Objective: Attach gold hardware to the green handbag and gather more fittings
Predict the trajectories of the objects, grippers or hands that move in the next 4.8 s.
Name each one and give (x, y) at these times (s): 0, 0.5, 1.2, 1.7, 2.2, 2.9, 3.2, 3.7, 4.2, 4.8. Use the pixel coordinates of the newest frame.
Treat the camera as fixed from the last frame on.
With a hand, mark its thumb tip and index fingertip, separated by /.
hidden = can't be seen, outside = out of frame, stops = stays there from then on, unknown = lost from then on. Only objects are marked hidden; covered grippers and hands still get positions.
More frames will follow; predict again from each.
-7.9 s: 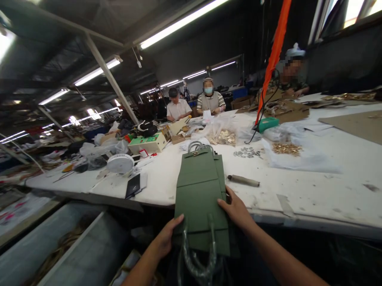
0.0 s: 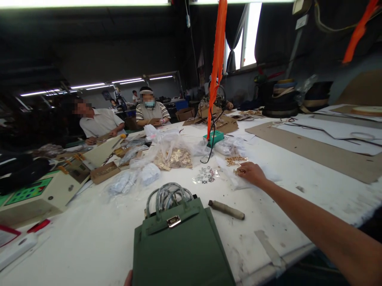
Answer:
stack of green handbag panels: hidden (185, 283) outside outside outside outside outside stops
gold twist-lock clasp: (238, 171) (231, 170) (173, 271) (174, 243) (180, 236) (181, 228) (178, 233) (182, 230) (178, 233) (181, 231)
right hand: (239, 172)/(238, 171) (232, 172)/(230, 170) (173, 271)/(173, 262) (175, 253)/(176, 229) (183, 244)/(181, 225) (181, 232)/(178, 218) (178, 234)/(182, 227) (181, 231)/(187, 222) (183, 235)/(180, 232) (186, 236)/(182, 233)

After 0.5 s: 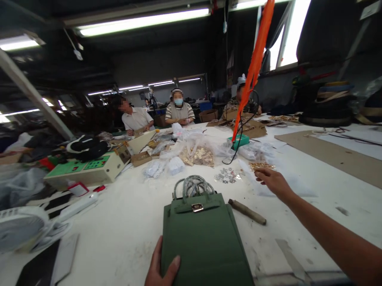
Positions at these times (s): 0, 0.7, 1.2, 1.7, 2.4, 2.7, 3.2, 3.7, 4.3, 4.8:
stack of green handbag panels: (204, 254) outside outside (203, 282) (208, 272) (208, 274) stops
gold twist-lock clasp: (255, 172) (198, 238) (199, 219) (204, 214) (205, 209) (202, 213) (205, 212) (202, 213) stops
left hand: (175, 253)/(161, 238) (184, 220)/(182, 213) (172, 213)/(167, 206) (179, 211)/(189, 216) (182, 213)/(195, 215) stops
right hand: (256, 174)/(253, 172) (199, 237)/(197, 232) (200, 225)/(201, 209) (207, 220)/(206, 206) (205, 212)/(203, 201) (203, 213)/(205, 209) (204, 211)/(209, 207) (206, 215)/(203, 213) (207, 217)/(204, 215) (204, 219)/(205, 218)

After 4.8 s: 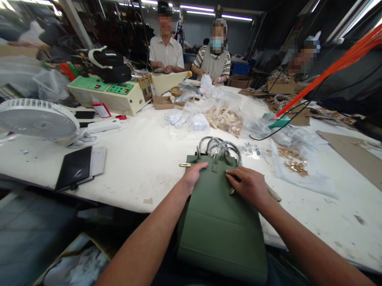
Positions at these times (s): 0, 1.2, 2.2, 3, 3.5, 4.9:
stack of green handbag panels: (221, 214) (211, 192) (209, 194) (212, 193) (219, 216) (222, 207)
left hand: (207, 165)/(215, 169) (201, 167)/(207, 168) (202, 168)/(209, 167) (202, 165)/(209, 166) (203, 164)/(211, 168) (210, 163)/(207, 165)
right hand: (229, 175)/(228, 175) (226, 180)/(224, 182) (223, 177)/(221, 179) (224, 175)/(224, 178) (226, 172)/(224, 170) (290, 162)/(286, 162)

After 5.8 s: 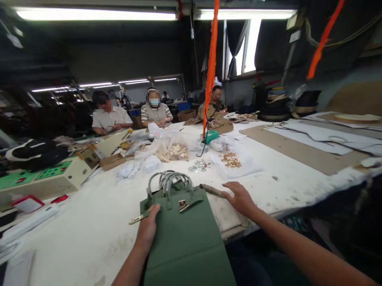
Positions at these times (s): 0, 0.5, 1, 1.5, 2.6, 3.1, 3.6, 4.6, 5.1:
stack of green handbag panels: (184, 248) (177, 241) (178, 239) (180, 237) (149, 231) (156, 185) (157, 166) stops
gold twist-lock clasp: (182, 203) (177, 212) (177, 213) (178, 215) (135, 180) (152, 155) (157, 155) stops
right hand: (224, 190)/(222, 184) (226, 167)/(225, 165) (223, 138)/(222, 137) (219, 152)/(219, 150) (187, 204)/(185, 183) (180, 155)/(180, 150) (227, 132)/(224, 132) (232, 129)/(231, 131) (229, 137)/(228, 137)

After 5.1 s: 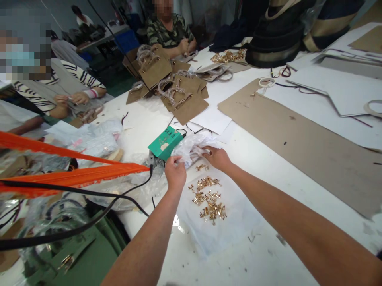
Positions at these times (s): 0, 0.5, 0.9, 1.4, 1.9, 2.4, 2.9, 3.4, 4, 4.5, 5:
handful of gold fittings: hidden (217, 154) (216, 154) (210, 157) (204, 159) (200, 160) (196, 172) (193, 176) (193, 183) (197, 188) (202, 185)
left hand: (181, 162)/(181, 158) (178, 158)/(177, 155) (174, 157)/(173, 155) (168, 155)/(168, 153) (172, 156)/(170, 153) (171, 156)/(169, 153) (173, 157)/(171, 155) (175, 159)/(174, 156) (177, 159)/(175, 157) (177, 160)/(175, 158) (181, 167)/(180, 164)
right hand: (204, 154)/(203, 149) (215, 148)/(212, 144) (210, 143)/(209, 145) (209, 152)/(209, 149) (202, 154)/(205, 153) (197, 160)/(199, 158) (192, 173)/(194, 168) (192, 176)/(194, 174) (190, 184)/(193, 177) (199, 193)/(198, 187) (201, 172)/(200, 167)

